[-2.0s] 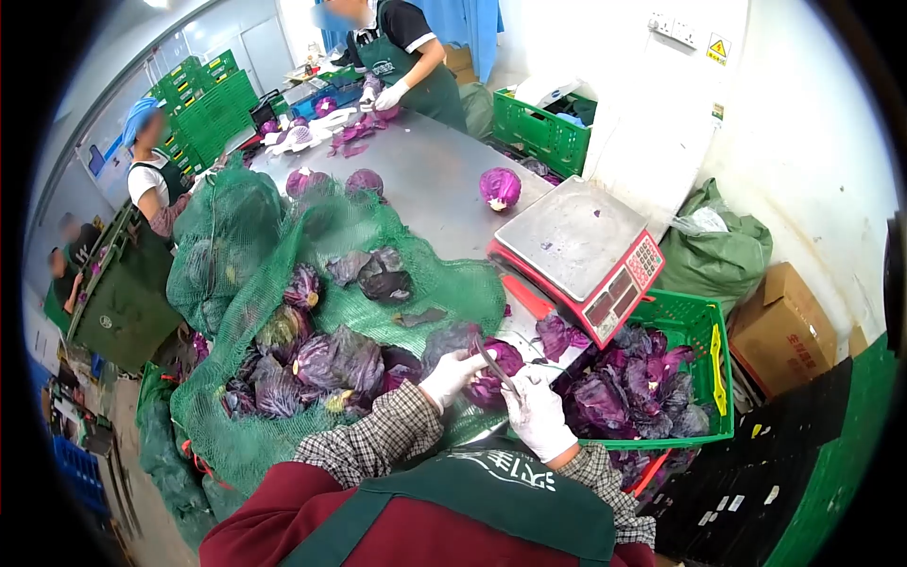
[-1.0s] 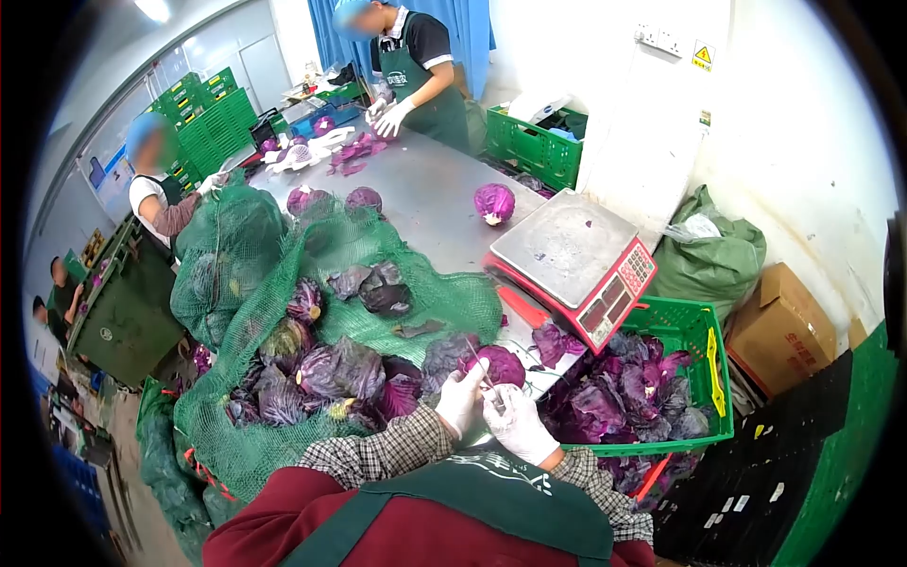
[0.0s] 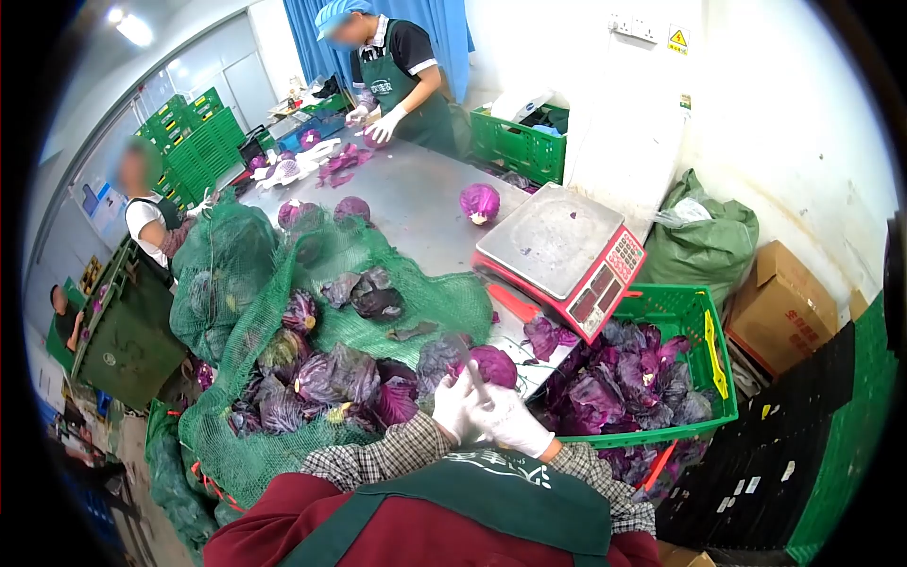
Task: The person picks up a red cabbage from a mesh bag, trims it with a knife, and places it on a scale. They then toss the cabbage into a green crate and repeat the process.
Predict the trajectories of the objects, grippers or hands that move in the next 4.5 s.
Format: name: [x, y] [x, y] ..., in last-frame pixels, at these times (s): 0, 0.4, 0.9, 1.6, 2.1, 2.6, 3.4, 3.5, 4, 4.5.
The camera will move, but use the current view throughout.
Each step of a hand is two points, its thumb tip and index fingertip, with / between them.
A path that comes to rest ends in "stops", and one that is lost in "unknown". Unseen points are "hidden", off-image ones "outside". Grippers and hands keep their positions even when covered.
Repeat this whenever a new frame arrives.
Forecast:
red cabbage: [489, 371] [470, 374] [475, 388] [476, 438] [489, 405] [534, 233] [550, 210] [552, 209] [552, 209] [542, 213]
knife: [473, 373] [593, 353] [535, 380] [550, 361] [540, 365] [549, 380] [525, 374] [525, 373] [535, 371] [555, 361]
left hand: [474, 372]/[468, 365] [437, 347]/[474, 348] [438, 349]/[481, 359] [460, 411]/[520, 389] [481, 388]/[481, 372] [544, 237]/[515, 210] [542, 203]/[518, 168] [545, 205]/[520, 166] [563, 220]/[533, 165] [550, 224]/[533, 194]
right hand: [465, 412]/[464, 404] [567, 378]/[570, 364] [497, 418]/[525, 375] [559, 365]/[575, 341] [524, 397]/[521, 387] [526, 416]/[522, 402] [513, 409]/[510, 404] [513, 407]/[511, 403] [521, 399]/[522, 397] [538, 382]/[542, 376]

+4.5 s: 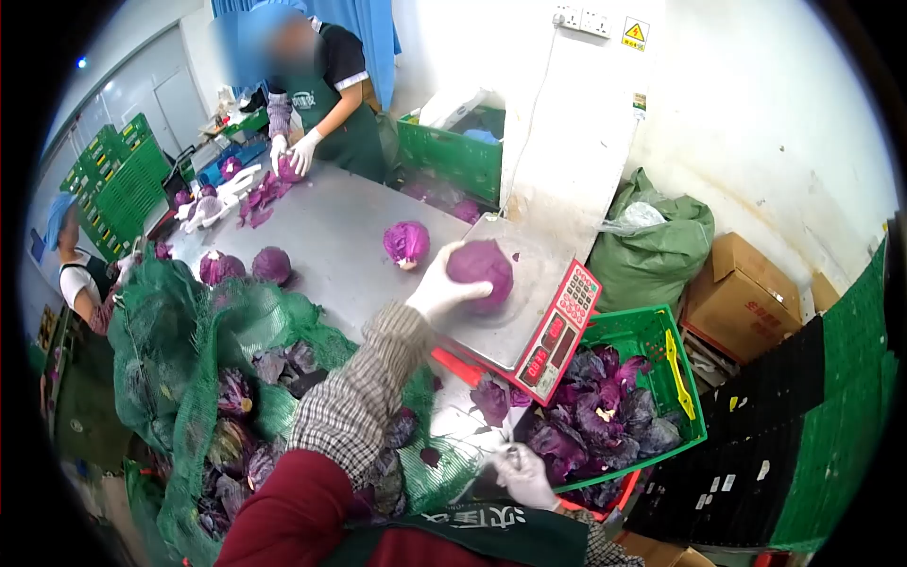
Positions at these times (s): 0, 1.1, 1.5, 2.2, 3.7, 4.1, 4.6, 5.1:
red cabbage: [479, 276] [430, 372] [354, 291] [249, 283] [252, 277] stops
red cabbage: [265, 466] [265, 466] [265, 466] [265, 466] [306, 529] [337, 506] [420, 468] [447, 462]
knife: [509, 435] [588, 382] [460, 421] [452, 413] [450, 401] [459, 398] [510, 458] [486, 481]
cabbage stem with dark leaves: hidden hidden hidden hidden [280, 493] [320, 464] [440, 417] [486, 425]
left hand: [490, 291]/[467, 246] [376, 379]/[432, 332] [312, 289]/[346, 282] [237, 271]/[251, 291] [314, 553]/[270, 536] [359, 532]/[303, 491] [431, 510]/[396, 447] [462, 498]/[432, 434]
right hand: [494, 462]/[496, 451] [557, 424]/[558, 419] [456, 453]/[453, 445] [458, 451]/[444, 438] [453, 434]/[458, 435] [468, 441]/[455, 429] [495, 487]/[496, 476] [492, 503]/[496, 492]

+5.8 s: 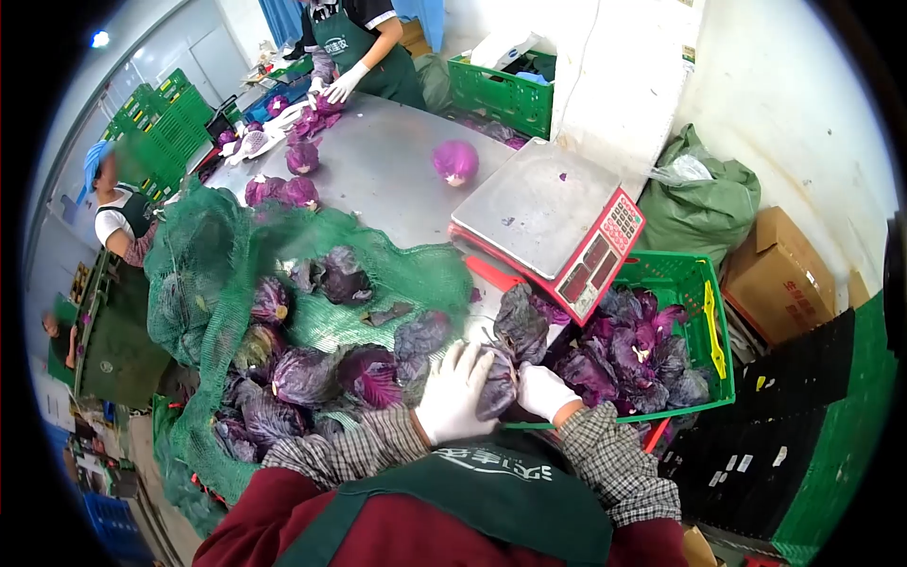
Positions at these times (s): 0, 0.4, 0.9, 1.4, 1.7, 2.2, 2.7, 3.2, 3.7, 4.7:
red cabbage: [486, 381] [435, 382] [435, 383] [440, 378] [443, 378] [435, 401] [455, 399] [466, 392] [473, 390] [445, 412]
knife: [533, 358] [543, 334] [588, 365] [480, 366] [490, 354] [656, 379] [497, 360] [496, 376] [503, 362] [517, 334]
cabbage stem with dark leaves: [520, 325] [518, 332] [575, 360] hidden hidden hidden hidden hidden hidden hidden
left hand: [491, 414]/[481, 345] [432, 411]/[410, 354] [422, 403]/[403, 376] [424, 390]/[404, 373] [420, 364]/[419, 374] [444, 373]/[439, 302] [468, 426]/[438, 348] [485, 422]/[457, 351] [492, 413]/[462, 350] [440, 449]/[427, 372]
right hand: [513, 381]/[521, 380] [523, 373]/[535, 350] [593, 383]/[595, 377] [478, 402]/[485, 384] [479, 390]/[487, 391] [629, 385]/[621, 383] [494, 393]/[495, 371] [493, 406]/[500, 371] [502, 380]/[503, 355] [522, 383]/[525, 364]

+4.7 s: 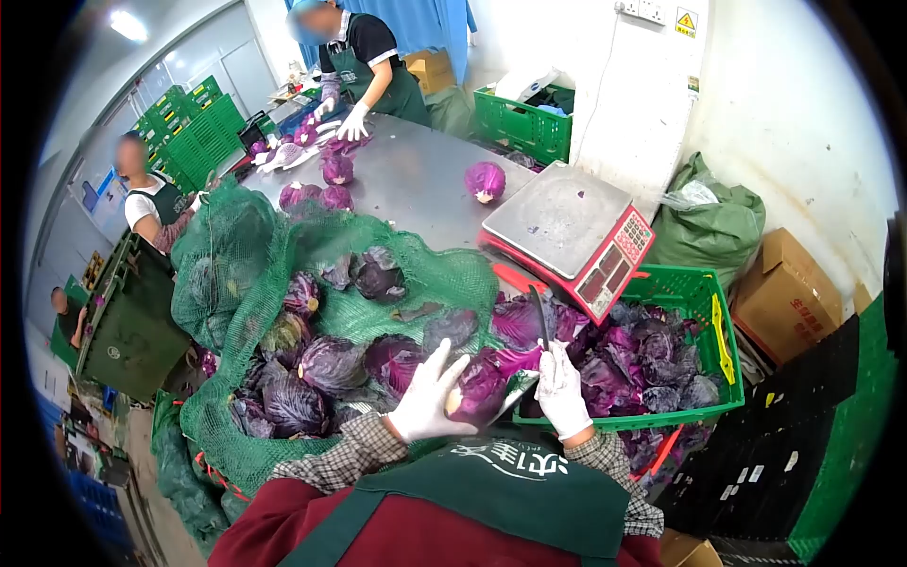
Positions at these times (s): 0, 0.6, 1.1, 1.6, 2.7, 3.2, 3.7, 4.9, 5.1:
red cabbage: [475, 390] [484, 366] [480, 353] [497, 373] [460, 343] [458, 346] [456, 387] [485, 383] [487, 376]
knife: [541, 323] [535, 333] [530, 342] [520, 329] [474, 345] [527, 343] [499, 368] [508, 352] [509, 356]
left hand: [466, 429]/[460, 352] [473, 384]/[473, 325] [475, 361]/[475, 318] [478, 396]/[495, 321] [469, 315]/[460, 323] [448, 324]/[451, 332] [455, 407]/[431, 348] [489, 415]/[476, 340] [498, 411]/[474, 338]
right hand: [545, 370]/[548, 351] [635, 374]/[659, 351] [535, 384]/[537, 374] [515, 367]/[521, 342] [478, 366]/[480, 342] [519, 363]/[524, 358] [491, 392]/[492, 370] [513, 388]/[515, 365] [513, 390]/[516, 366]

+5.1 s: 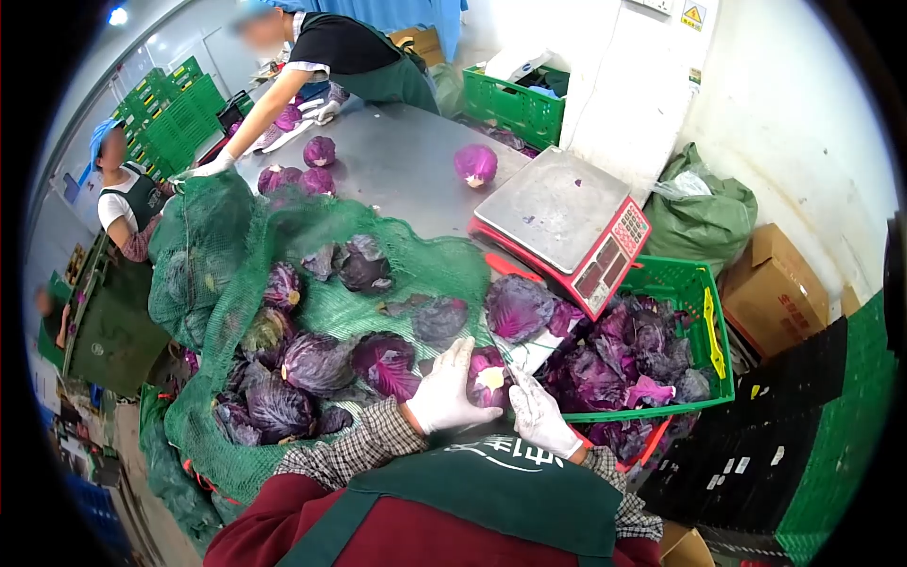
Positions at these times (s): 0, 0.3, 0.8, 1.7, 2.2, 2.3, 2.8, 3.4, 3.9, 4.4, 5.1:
red cabbage: [483, 378] [483, 378] [470, 391] [487, 384] [474, 383] [452, 379] [453, 354] [463, 375] [484, 361] [485, 360] [448, 386]
knife: [506, 356] [506, 361] [530, 336] [521, 348] [563, 343] [601, 341] [550, 332] [501, 332] [509, 354] [511, 343] [513, 327]
left hand: [495, 414]/[468, 337] [496, 411]/[469, 338] [470, 423]/[453, 349] [501, 425]/[480, 337] [484, 407]/[450, 348] [451, 381]/[445, 351] [417, 324]/[478, 328] [464, 389]/[430, 348] [501, 391]/[461, 326] [508, 387]/[467, 324] [451, 386]/[418, 355]
right hand: [511, 393]/[512, 366] [506, 397]/[508, 371] [534, 356]/[525, 365] [512, 381]/[516, 363] [556, 359]/[560, 362] [592, 363]/[595, 363] [528, 375]/[537, 340] [491, 361]/[495, 348] [509, 379]/[515, 352] [507, 369]/[511, 350] [537, 379]/[532, 354]

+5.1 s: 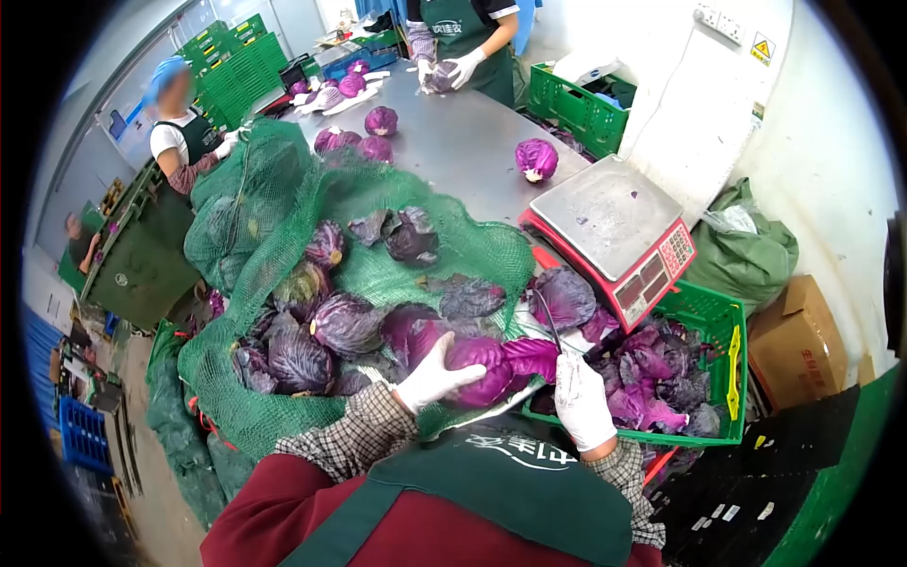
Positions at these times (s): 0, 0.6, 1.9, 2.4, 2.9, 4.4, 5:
red cabbage: [475, 370] [466, 343] [449, 299] [479, 338] [488, 301] [462, 372] [498, 374]
knife: [551, 323] [624, 333] [629, 342] [572, 313] [546, 305] [527, 328] [600, 265]
left hand: [479, 370]/[451, 334] [444, 335]/[463, 313] [411, 281]/[456, 271] [473, 308]/[502, 297] [456, 279]/[497, 257] [425, 329]/[463, 336] [511, 323]/[545, 342]
right hand: [564, 379]/[564, 352] [614, 372]/[629, 345] [610, 380]/[621, 351] [541, 362]/[549, 340] [520, 353]/[536, 334] [505, 384]/[511, 345] [586, 307]/[589, 296]

